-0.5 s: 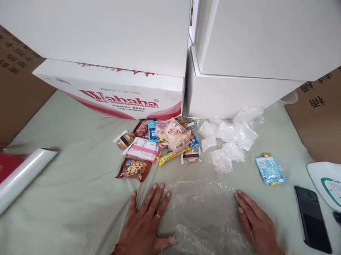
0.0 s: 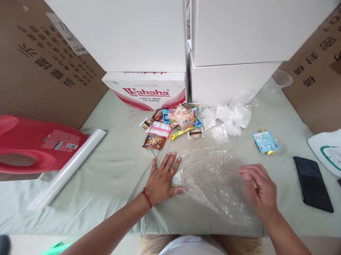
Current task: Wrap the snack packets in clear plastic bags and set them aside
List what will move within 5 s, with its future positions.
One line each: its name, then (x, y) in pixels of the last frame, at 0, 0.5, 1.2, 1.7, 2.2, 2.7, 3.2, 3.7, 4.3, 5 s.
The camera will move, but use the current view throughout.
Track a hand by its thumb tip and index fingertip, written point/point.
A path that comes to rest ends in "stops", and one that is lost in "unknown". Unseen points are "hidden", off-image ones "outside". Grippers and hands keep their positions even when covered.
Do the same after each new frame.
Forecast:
clear plastic sheet: (212, 183) (206, 184) (189, 188) (199, 188) (189, 198) (185, 195) (183, 190) stops
pale pink snack packet: (183, 117) (183, 117) (183, 117) (183, 117) (183, 117) (183, 117) (184, 117) (203, 163) (187, 181) (192, 178)
left hand: (185, 190)/(181, 160) (181, 178)/(181, 160) (170, 153)/(175, 146) (182, 168)/(186, 168) (184, 167)/(187, 159) (185, 169)/(189, 162) (184, 165)/(183, 152) (175, 159)/(179, 146) (177, 158)/(181, 149) (179, 160)/(181, 149)
right hand: (242, 175)/(236, 174) (194, 190)/(193, 193) (171, 226)/(167, 222) (169, 217)/(166, 213) (191, 187)/(187, 189) (169, 153)/(170, 154) (189, 125)/(182, 115) (203, 165)/(206, 163) (188, 191)/(183, 177) unknown

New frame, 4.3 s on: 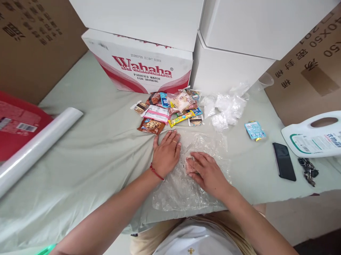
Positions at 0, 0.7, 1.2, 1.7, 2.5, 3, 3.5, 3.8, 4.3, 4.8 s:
pale pink snack packet: (182, 101) (182, 101) (182, 101) (182, 101) (182, 101) (182, 101) (185, 106) (200, 112) (197, 164) (194, 161)

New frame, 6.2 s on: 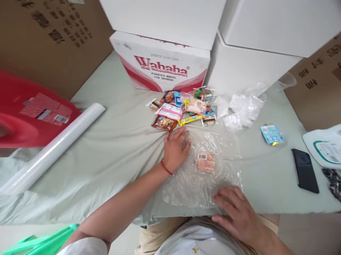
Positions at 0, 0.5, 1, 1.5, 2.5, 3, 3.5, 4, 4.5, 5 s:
clear plastic sheet: (204, 170) (206, 172) (204, 159) (207, 157) (207, 153) (202, 155) (198, 158) (201, 158) (202, 159) (214, 157)
left hand: (188, 140)/(190, 133) (189, 186)/(198, 167) (179, 167)/(181, 168) (195, 183)/(200, 177) (193, 161)/(204, 157) (189, 152)/(196, 150) (162, 134)/(167, 132) (173, 142)/(163, 158) (177, 153)/(175, 154) (211, 150)/(202, 151)
right hand: (218, 209)/(214, 198) (230, 205)/(224, 207) (225, 148)/(223, 152) (222, 145)/(220, 149) (206, 139)/(207, 125) (203, 149)/(200, 150) (205, 168)/(190, 163) (211, 167)/(193, 162) (214, 168)/(194, 162) (208, 170)/(194, 165)

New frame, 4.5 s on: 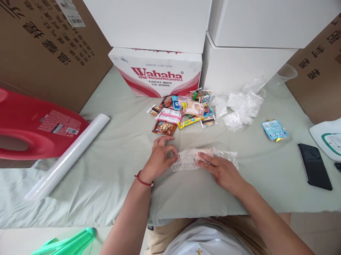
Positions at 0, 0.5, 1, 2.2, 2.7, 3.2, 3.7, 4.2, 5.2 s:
clear plastic sheet: (204, 159) (222, 157) (232, 160) (228, 153) (214, 159) (214, 162) (218, 155) (215, 171) (282, 130)
pale pink snack packet: (205, 158) (205, 160) (220, 160) (214, 153) (207, 156) (208, 159) (211, 152) (209, 168) (280, 130)
left hand: (178, 155)/(176, 157) (209, 150)/(201, 152) (210, 160)/(218, 156) (207, 160)/(213, 157) (199, 150)/(197, 146) (204, 151)/(200, 153) (201, 145)/(203, 149) (206, 154)/(203, 155) (208, 155)/(209, 154)
right hand: (216, 168)/(196, 163) (210, 170)/(196, 167) (236, 170)/(222, 164) (228, 147)/(229, 151) (203, 163)/(198, 157) (202, 197)/(194, 186) (214, 155)/(206, 148) (210, 159)/(203, 154) (290, 132)/(288, 131)

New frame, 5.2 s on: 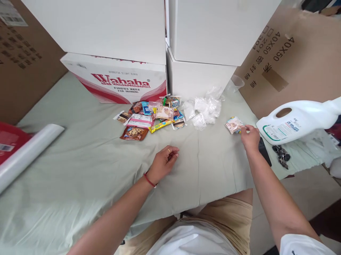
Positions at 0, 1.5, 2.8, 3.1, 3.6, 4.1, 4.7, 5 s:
clear plastic sheet: (234, 125) (244, 121) stops
pale pink snack packet: (234, 125) (244, 121) stops
clear plastic sheet: (199, 121) (176, 148) (180, 146) (175, 150) (182, 148) (181, 144) (177, 147) (175, 147)
left hand: (178, 153)/(180, 152) (175, 149)/(170, 151) (168, 143)/(164, 140) (170, 145)/(165, 140) (175, 160)/(176, 146) (174, 150)/(176, 152) (174, 150)/(173, 152) (156, 137)/(160, 144)
right hand: (242, 127)/(242, 127) (182, 151)/(182, 142) (199, 139)/(196, 137) (187, 147)/(186, 143) (194, 139)/(196, 139) (191, 142)/(194, 132) (185, 148)/(193, 134) (196, 154)/(203, 145)

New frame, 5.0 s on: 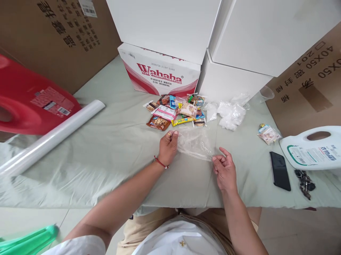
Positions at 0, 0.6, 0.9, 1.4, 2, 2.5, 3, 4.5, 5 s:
pale pink snack packet: (189, 110) (189, 110) (189, 110) (189, 110) (189, 110) (189, 110) (189, 110) (206, 116) (200, 150)
clear plastic sheet: (195, 145) (191, 151) (194, 155) (195, 160) (201, 156) (203, 159) (205, 156) (201, 164) (201, 164)
left hand: (179, 131)/(180, 138) (178, 130)/(175, 141) (176, 130)/(177, 139) (175, 129)/(179, 136) (176, 129)/(182, 132) (179, 134)/(178, 138) (186, 141)/(187, 135) unknown
right hand: (214, 156)/(220, 149) (202, 160)/(210, 150) (209, 150)/(208, 150) (214, 161)/(224, 146) (223, 145)/(224, 149) (232, 155)/(233, 161) (175, 201)/(171, 180) (208, 119)/(207, 116) (199, 146)/(196, 142)

